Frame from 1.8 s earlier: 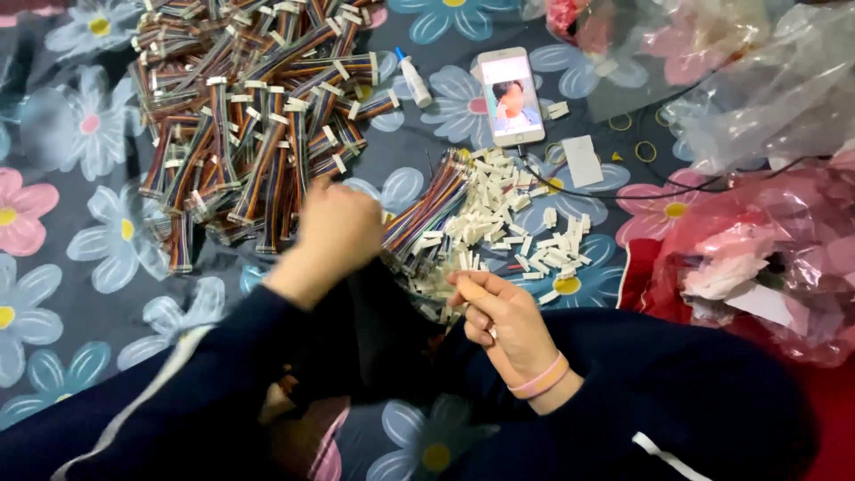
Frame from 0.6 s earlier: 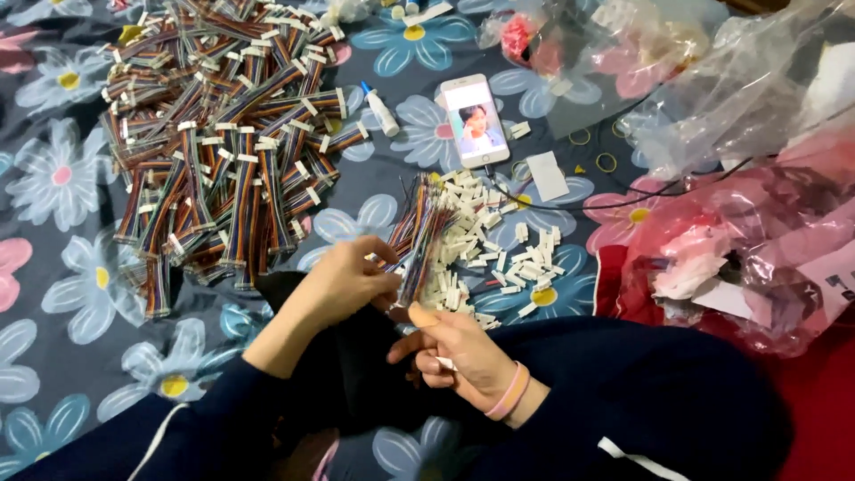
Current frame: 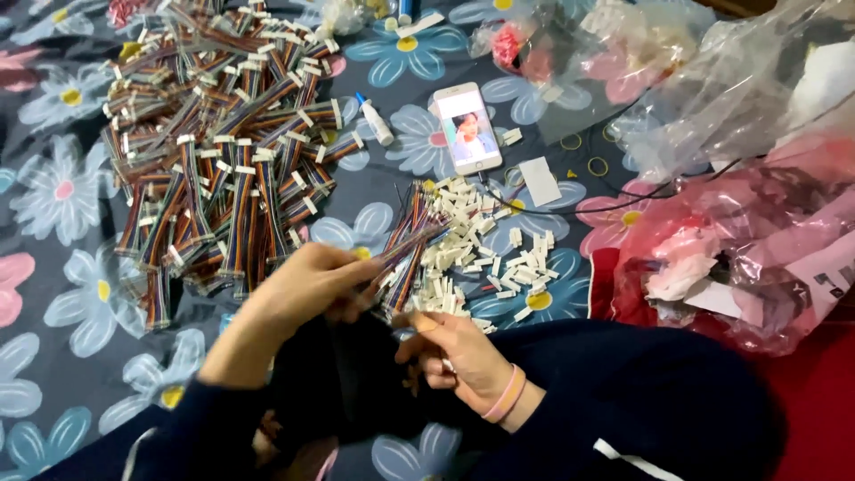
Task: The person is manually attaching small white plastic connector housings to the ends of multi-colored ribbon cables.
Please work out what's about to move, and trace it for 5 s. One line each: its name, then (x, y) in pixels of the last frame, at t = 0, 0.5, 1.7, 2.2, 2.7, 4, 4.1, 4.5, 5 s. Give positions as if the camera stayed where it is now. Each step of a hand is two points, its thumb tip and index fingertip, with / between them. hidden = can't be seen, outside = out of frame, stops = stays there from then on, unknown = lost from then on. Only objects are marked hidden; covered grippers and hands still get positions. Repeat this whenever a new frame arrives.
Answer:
multi-colored ribbon cable: (398, 253) (411, 262) (369, 292) (357, 304) (395, 396) (391, 408) (388, 409) (389, 412) (383, 419)
left hand: (383, 266)/(360, 304) (390, 300)/(421, 323) (367, 270)/(389, 261) (323, 239)/(344, 232) (439, 343)/(430, 364) (440, 350)/(430, 372) (432, 348)/(427, 365) (434, 350)/(424, 371) (419, 357)/(426, 367)
right hand: (411, 315)/(394, 325) (405, 335)/(407, 355) (398, 363)/(424, 382) (386, 382)/(427, 399) (408, 309)/(413, 340) (414, 311)/(429, 347) (420, 312)/(433, 346) (426, 315)/(426, 334) (423, 320)/(443, 366)

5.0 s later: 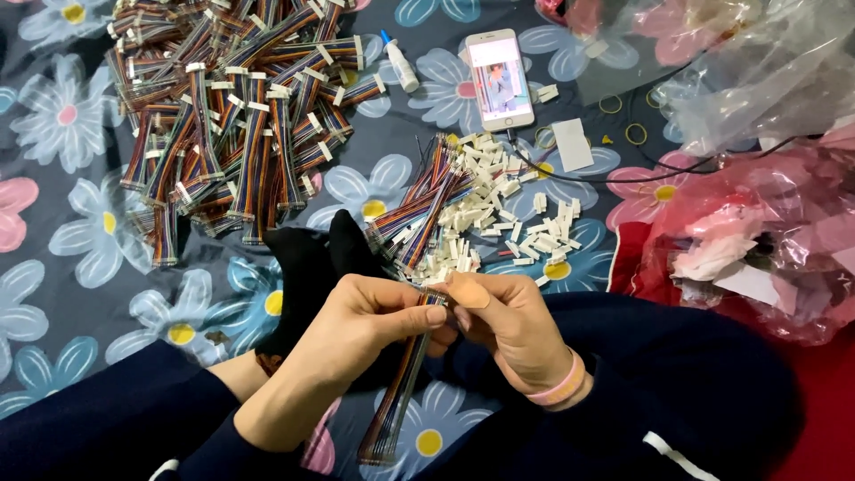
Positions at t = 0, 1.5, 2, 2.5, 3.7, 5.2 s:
multi-colored ribbon cable: (403, 374) (382, 353) (368, 364) (361, 356) (349, 349) (343, 352)
small white connector housing: hidden (439, 290) (434, 303) (430, 319) (437, 316) (430, 322)
left hand: (444, 315)/(450, 326) (430, 316)/(444, 320) (424, 335)/(427, 354) (426, 332)/(431, 349) (431, 334)/(419, 349) (424, 334)/(414, 349)
right hand: (450, 278)/(467, 326) (439, 302)/(419, 272) (443, 297)/(420, 294) (438, 323)/(427, 316) (449, 315)/(434, 301) (436, 320)/(427, 314)

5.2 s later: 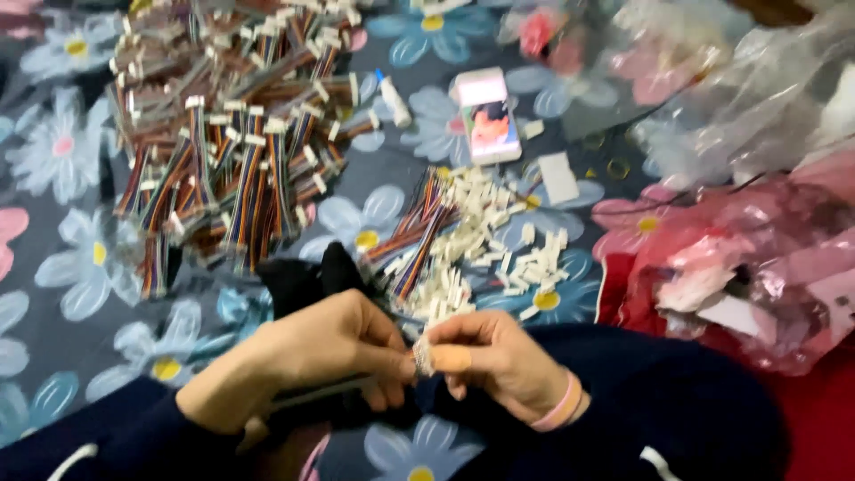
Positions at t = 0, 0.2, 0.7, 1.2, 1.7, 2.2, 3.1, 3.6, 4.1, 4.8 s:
multi-colored ribbon cable: (337, 387) (341, 384) (341, 386) (334, 391) (333, 387) (342, 383) (337, 357) (338, 365) (337, 365) (223, 229)
small white connector housing: (423, 355) (426, 349) (426, 351) (422, 355) (418, 355) (426, 350) (425, 340) (422, 347) (422, 344) (335, 260)
handful of white connector housings: hidden hidden hidden hidden hidden hidden (528, 275) (528, 275) (528, 275) (517, 256)
left hand: (417, 368)/(407, 383) (419, 367)/(409, 382) (420, 369)/(416, 378) (414, 370)/(412, 382) (409, 366)/(407, 379) (406, 358)/(410, 377) (400, 347)/(386, 374) (407, 356)/(402, 381) (400, 349)/(392, 356) (270, 229)/(260, 196)
right hand: (429, 353)/(420, 347) (432, 348)/(421, 339) (432, 351)/(422, 334) (423, 361)/(422, 342) (417, 357)/(420, 344) (421, 353)/(423, 343) (421, 342)/(421, 333) (422, 343)/(421, 338) (421, 343)/(419, 336) (509, 263)/(502, 253)

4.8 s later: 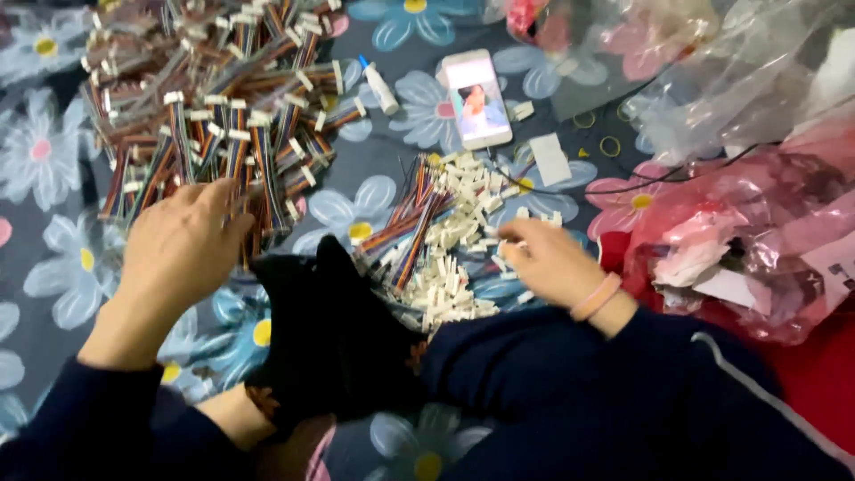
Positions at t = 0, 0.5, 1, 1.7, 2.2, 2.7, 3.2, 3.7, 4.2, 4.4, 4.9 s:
small white connector housing: (325, 257) (249, 196) stops
multi-colored ribbon cable: (419, 243) (422, 228) (432, 216) (427, 240) (418, 245) (425, 238) (422, 249) (417, 233) (381, 251) (398, 244) (389, 237)
handful of white connector housings: (510, 241) (504, 232) (505, 222) (478, 320) (466, 320) (469, 326) (482, 354) hidden hidden hidden hidden
left hand: (257, 228)/(245, 194) (411, 273)/(391, 254) (413, 241)/(400, 253) (388, 347)/(401, 338) unknown
right hand: (503, 249)/(495, 239) (474, 249)/(470, 219) (485, 182)/(488, 203) (441, 288)/(447, 308) (431, 289)/(436, 306) (429, 291)/(450, 316) (437, 316)/(429, 340) (431, 314)/(453, 334) (418, 319)/(437, 338) (430, 317)/(425, 325) (422, 318)/(434, 337)

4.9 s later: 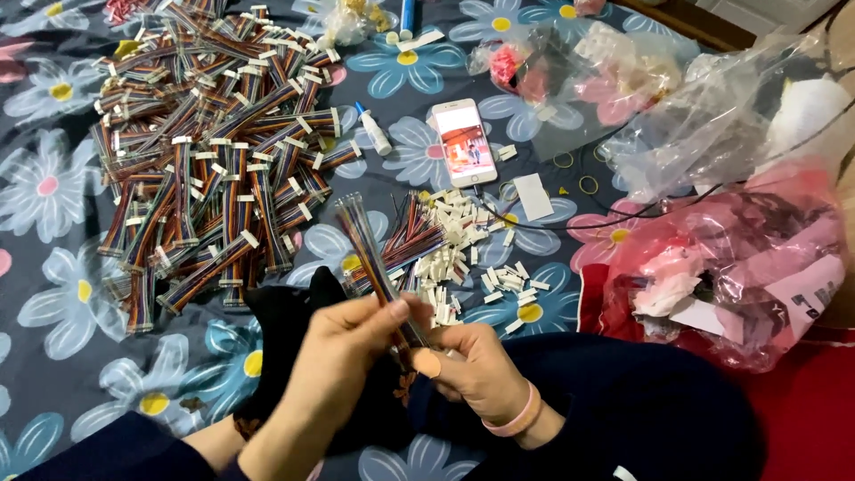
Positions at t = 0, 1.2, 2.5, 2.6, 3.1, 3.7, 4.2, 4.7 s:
multi-colored ribbon cable: (381, 277) (385, 399) (382, 404) (381, 406) (386, 405) (387, 407) (395, 406) (379, 409)
left hand: (405, 306)/(424, 307) (430, 339)/(443, 354) (434, 345)/(443, 356) (446, 350)/(450, 360) (435, 341)/(432, 368) (429, 340)/(435, 368) (442, 339)/(445, 362) (427, 351)/(440, 365)
right hand: (412, 355)/(424, 374) (425, 329)/(418, 318) (434, 323)/(429, 322) (435, 323)/(429, 321) (435, 321)/(431, 325) (427, 323)/(410, 326) (430, 317)/(428, 330) (421, 329)/(408, 335)

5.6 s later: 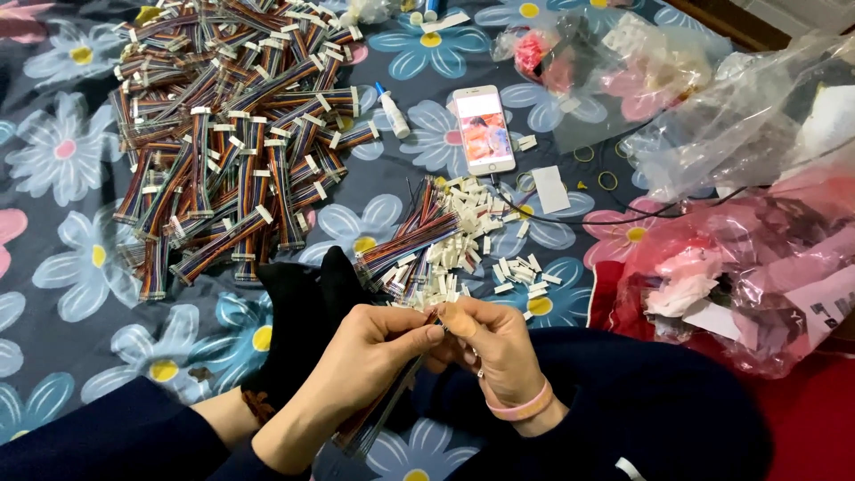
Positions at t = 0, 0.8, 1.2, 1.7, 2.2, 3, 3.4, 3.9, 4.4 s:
left hand: (445, 332)/(457, 351) (448, 324)/(453, 348) (448, 329)/(456, 348) (446, 328)/(458, 344) (447, 335)/(460, 347) (450, 336)/(437, 363) (451, 335)/(456, 358) (442, 329)/(454, 346) (438, 330)/(450, 353)
right hand: (447, 307)/(433, 329) (458, 292)/(469, 348) (443, 307)/(430, 326) (447, 302)/(447, 341) (450, 301)/(432, 321) (445, 306)/(434, 319) (443, 306)/(431, 322) (445, 304)/(430, 316) (440, 306)/(423, 315)

